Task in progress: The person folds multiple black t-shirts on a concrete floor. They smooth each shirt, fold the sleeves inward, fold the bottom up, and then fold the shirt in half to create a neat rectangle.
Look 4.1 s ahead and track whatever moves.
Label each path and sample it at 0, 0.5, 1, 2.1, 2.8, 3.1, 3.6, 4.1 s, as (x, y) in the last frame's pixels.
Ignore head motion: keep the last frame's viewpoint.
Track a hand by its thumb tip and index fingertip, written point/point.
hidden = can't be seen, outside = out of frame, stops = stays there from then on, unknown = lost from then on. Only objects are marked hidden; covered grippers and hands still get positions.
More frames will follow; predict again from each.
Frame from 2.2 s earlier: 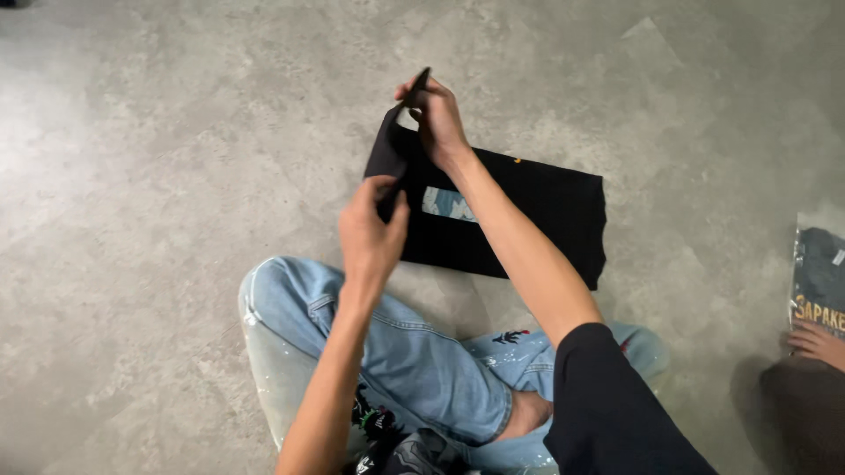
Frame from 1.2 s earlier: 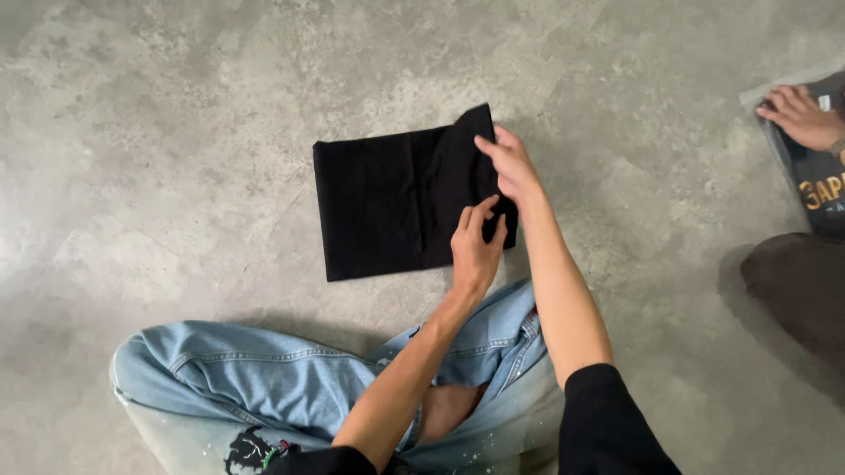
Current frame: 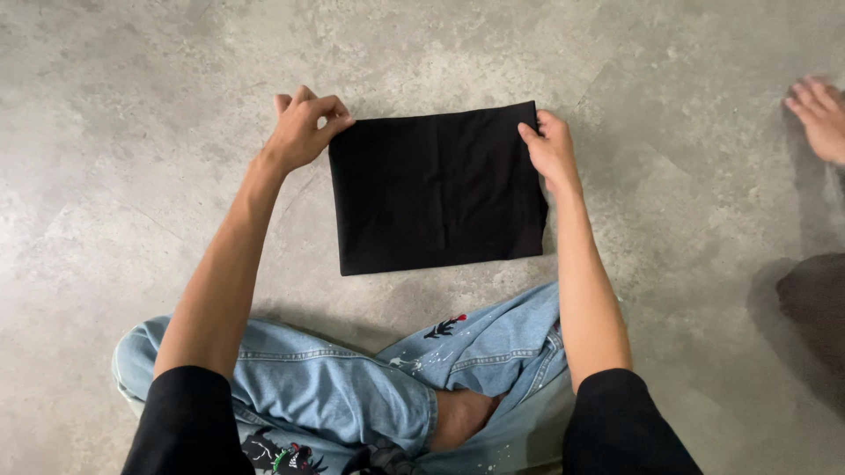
black printed t-shirt: (438, 189) (435, 192) (433, 182) (408, 152) (378, 178) stops
left hand: (352, 121)/(347, 128) (351, 132)/(341, 127) (345, 127)/(320, 130) (310, 110)/(300, 116) (328, 208)/(336, 184) (365, 182)/(343, 139) (391, 161)/(376, 121) (329, 209)/(315, 174)
right hand: (520, 125)/(515, 122) (522, 126)/(540, 107) (510, 129)/(531, 127) (485, 115)/(492, 97) (447, 187)/(447, 169) (382, 171)/(390, 126) (399, 159)/(399, 120) (349, 227)/(352, 186)

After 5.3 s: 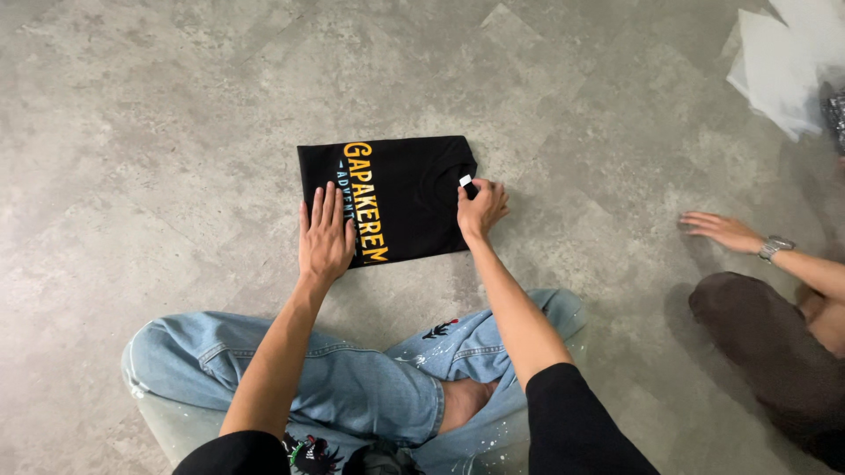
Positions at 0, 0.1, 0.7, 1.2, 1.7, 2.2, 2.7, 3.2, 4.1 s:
black printed t-shirt: (391, 201) (391, 201) (391, 201) (391, 201) (396, 202) (413, 212) (510, 207) (616, 183) (700, 208)
left hand: (352, 222)/(339, 191) (353, 222)/(340, 191) (374, 205)/(358, 174) (374, 201)/(361, 176) (344, 162)/(332, 139) (353, 203)/(348, 188) (459, 195)/(446, 186) (546, 202)/(526, 182) (196, 251)/(179, 225)
right hand: (460, 189)/(472, 184) (461, 189)/(471, 181) (435, 203)/(446, 174) (455, 199)/(458, 172) (418, 244)/(413, 258) (438, 221)/(438, 227) (537, 212)/(549, 207) (575, 204)/(592, 189) (310, 190)/(312, 169)

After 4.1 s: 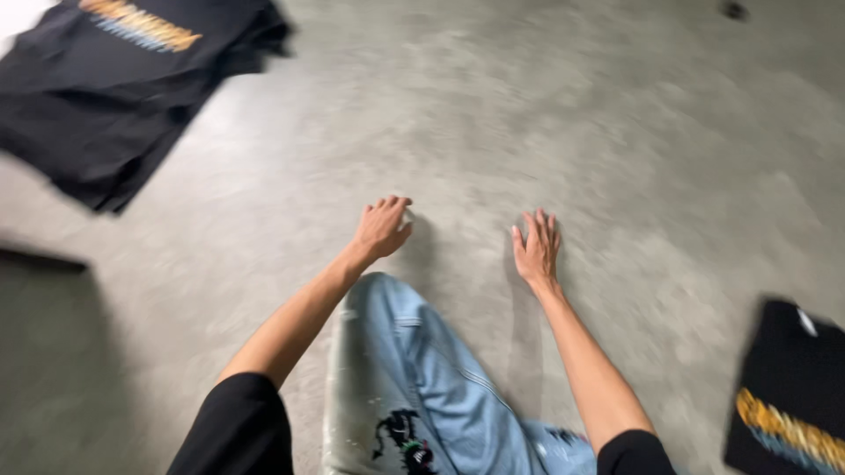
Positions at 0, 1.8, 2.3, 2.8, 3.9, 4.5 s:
black printed t-shirt: (125, 79) hidden (414, 135) (694, 102) (563, 230) (564, 255)
right hand: (514, 230)/(524, 215) (367, 139)/(428, 101) (643, 269)/(638, 277) outside (677, 402)/(660, 380) (769, 445)/(756, 424)

